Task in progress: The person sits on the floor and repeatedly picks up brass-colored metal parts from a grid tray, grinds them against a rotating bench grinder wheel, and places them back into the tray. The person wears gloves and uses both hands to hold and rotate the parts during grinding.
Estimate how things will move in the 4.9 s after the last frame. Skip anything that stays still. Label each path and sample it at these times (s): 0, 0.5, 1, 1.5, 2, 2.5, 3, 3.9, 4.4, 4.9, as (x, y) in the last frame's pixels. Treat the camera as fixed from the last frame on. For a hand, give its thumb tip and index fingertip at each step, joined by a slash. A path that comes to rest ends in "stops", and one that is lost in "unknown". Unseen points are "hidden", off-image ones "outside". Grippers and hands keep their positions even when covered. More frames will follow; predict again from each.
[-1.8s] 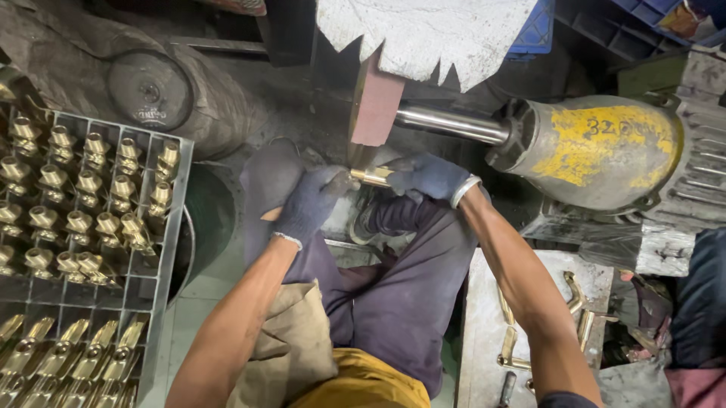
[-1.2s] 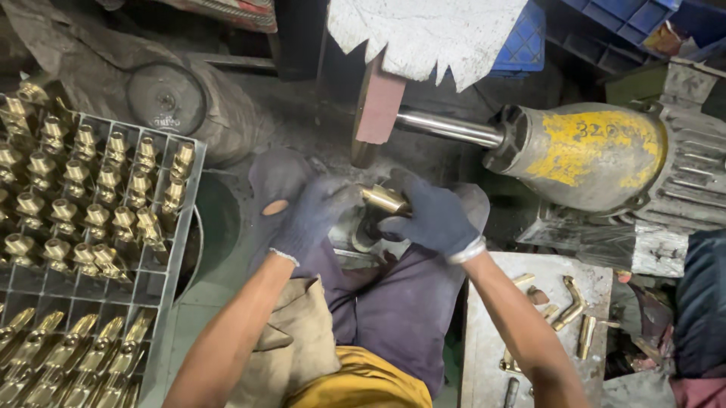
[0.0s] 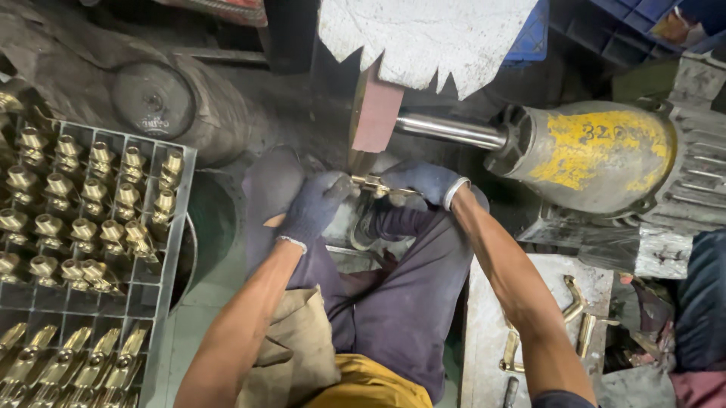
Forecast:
brass lever handle: (378, 186) (368, 210) (171, 352) (118, 347) (127, 325) stops
brass lever handle: (99, 275) (99, 275) (99, 275) (99, 275) (99, 275) (126, 306) (166, 351) (370, 186) (371, 182) (381, 187)
left hand: (349, 181)/(354, 192) (340, 216)/(347, 217) outside/(125, 395) (101, 384)/(83, 382) (109, 375)/(90, 361) (80, 307)/(94, 293) (110, 391)/(83, 370) (330, 196)/(341, 182) (347, 184)/(353, 195) (349, 187)/(355, 196)
right hand: (386, 180)/(378, 187) (386, 227)/(378, 223) (275, 340)/(270, 297) (314, 296)/(314, 256) (323, 292)/(324, 255) (329, 291)/(335, 256) (245, 378)/(228, 334) (396, 206)/(386, 179) (381, 196)/(383, 183) (402, 196)/(377, 176)

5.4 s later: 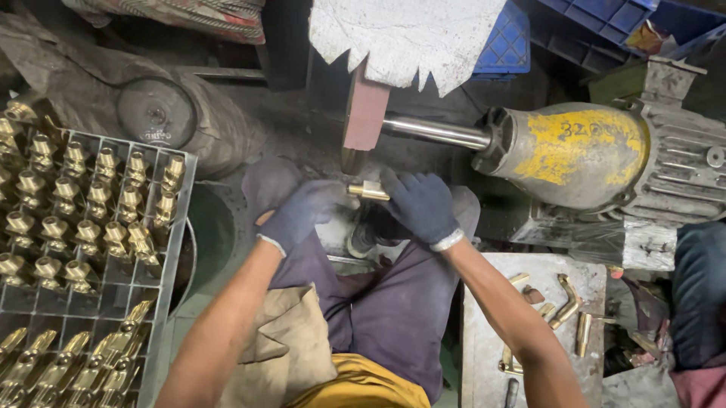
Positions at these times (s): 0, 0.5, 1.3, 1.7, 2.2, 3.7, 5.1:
brass lever handle: (370, 192) (364, 184) (372, 188) (358, 225) (113, 349) (92, 330) (92, 330)
brass lever handle: (81, 275) (81, 275) (81, 275) (81, 275) (81, 275) hidden (359, 186)
left hand: (339, 208)/(352, 203) (341, 185)/(348, 194) (336, 183)/(341, 193) (319, 235)/(331, 225) (76, 400)/(67, 380) (54, 318)/(54, 313) (335, 188)/(344, 194)
right hand: (384, 202)/(383, 175) (371, 197)/(369, 173) (371, 181)/(365, 198) (365, 252)/(363, 228) (257, 333)/(241, 287) (319, 292)/(321, 255) (377, 197)/(373, 172)

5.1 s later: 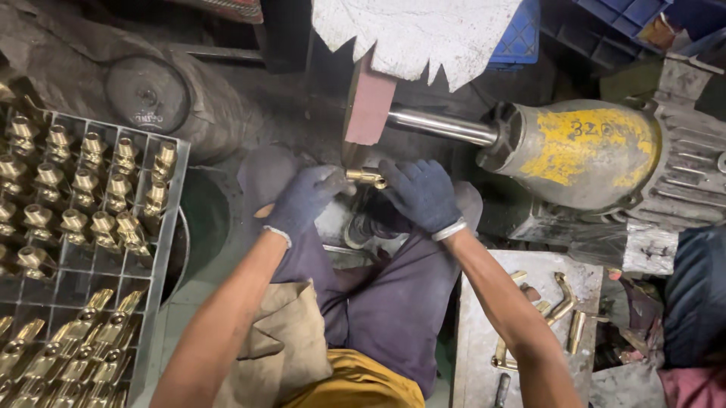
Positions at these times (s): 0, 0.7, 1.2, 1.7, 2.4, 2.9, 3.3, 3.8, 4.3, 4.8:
brass lever handle: (365, 177) (366, 174) (380, 193) (372, 176) (368, 175) (377, 181) (365, 208) (193, 309) (82, 320) hidden
left hand: (341, 179)/(350, 186) (343, 175)/(348, 184) (353, 189)/(356, 197) (349, 180)/(355, 188) (344, 176)/(349, 184) (340, 176)/(347, 186) (329, 215)/(336, 213) (130, 380)/(121, 362) (33, 380)/(15, 379) (119, 292)/(103, 276)
right hand: (385, 190)/(382, 164) (385, 176)/(384, 181) (387, 214)/(389, 195) (396, 187)/(388, 161) (379, 186)/(378, 178) (389, 182)/(383, 186) (379, 233)/(379, 219) (270, 330)/(264, 284) (313, 287)/(316, 248) outside

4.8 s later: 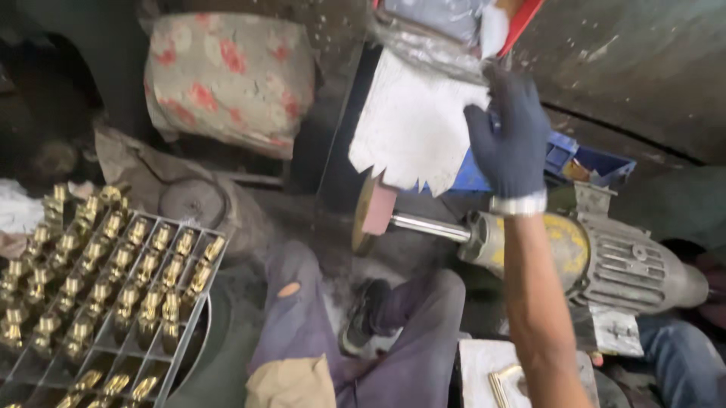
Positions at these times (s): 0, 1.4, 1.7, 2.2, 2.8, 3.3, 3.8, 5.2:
left hand: (172, 340)/(166, 322) (324, 304)/(321, 287) (324, 301)/(322, 285) (326, 299)/(324, 281) (323, 301)/(320, 283) (322, 303)/(318, 284) (290, 313)/(283, 299) (112, 367)/(100, 353)
right hand: (473, 111)/(489, 71) (456, 6)/outside (454, 4)/outside (448, 7)/outside outside outside (474, 44)/(475, 23) (245, 386)/(231, 347)

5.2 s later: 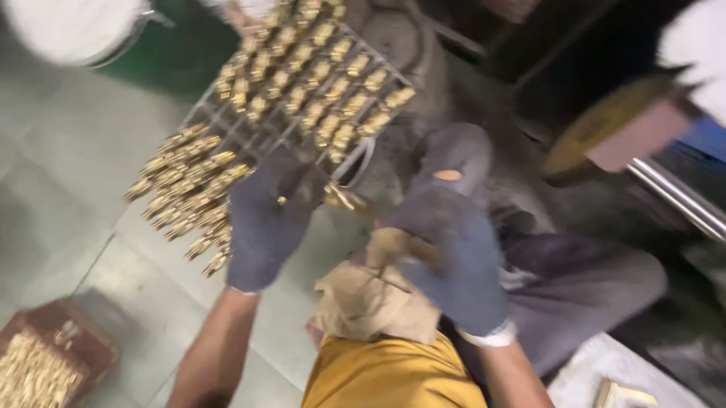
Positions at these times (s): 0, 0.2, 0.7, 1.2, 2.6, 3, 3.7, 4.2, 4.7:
brass lever handle: (344, 198) (440, 230) (553, 226) (555, 199) (565, 206) (557, 193) (548, 206) (533, 237) (259, 160)
left hand: (313, 176)/(308, 157) (420, 195)/(425, 186) (530, 207)/(534, 209) (549, 181)/(541, 195) (553, 189)/(551, 203) (548, 184)/(544, 194) (543, 179)/(534, 189) (521, 226)/(525, 218) (232, 184)/(232, 166)
right hand: (404, 262)/(413, 223) (441, 247)/(461, 215) (590, 258)/(612, 225) (575, 216)/(594, 191) (588, 226)/(607, 208) (575, 210)/(592, 192) (566, 213)/(553, 212) (541, 257)/(562, 239) (472, 255)/(519, 222)

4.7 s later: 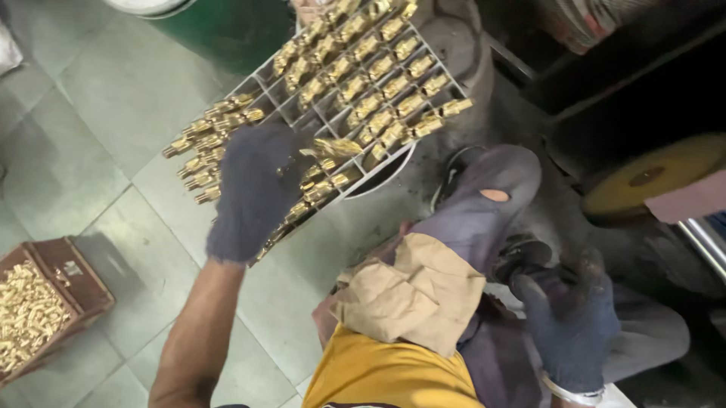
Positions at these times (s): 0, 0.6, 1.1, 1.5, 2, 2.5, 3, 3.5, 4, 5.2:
brass lever handle: (332, 147) (292, 135) hidden hidden hidden hidden (290, 118) stops
brass lever handle: hidden hidden hidden hidden hidden (426, 211) (563, 283) (591, 242) (587, 239) (593, 237)
left hand: (308, 165)/(314, 148) (284, 146)/(279, 137) (322, 96)/(323, 69) (300, 88)/(313, 75) (311, 83)/(317, 82) (392, 183)/(403, 178) (521, 252)/(544, 250) (584, 225)/(578, 236) (599, 224)/(586, 232) (598, 224)/(587, 238)
right hand: (520, 281)/(577, 259) (536, 281)/(587, 257) (539, 281)/(583, 258) (539, 289)/(586, 269) (526, 289)/(562, 273) (468, 271)/(503, 243) (602, 317)/(643, 299) (624, 264)/(648, 248) (624, 258)/(615, 256) (617, 260)/(645, 239)

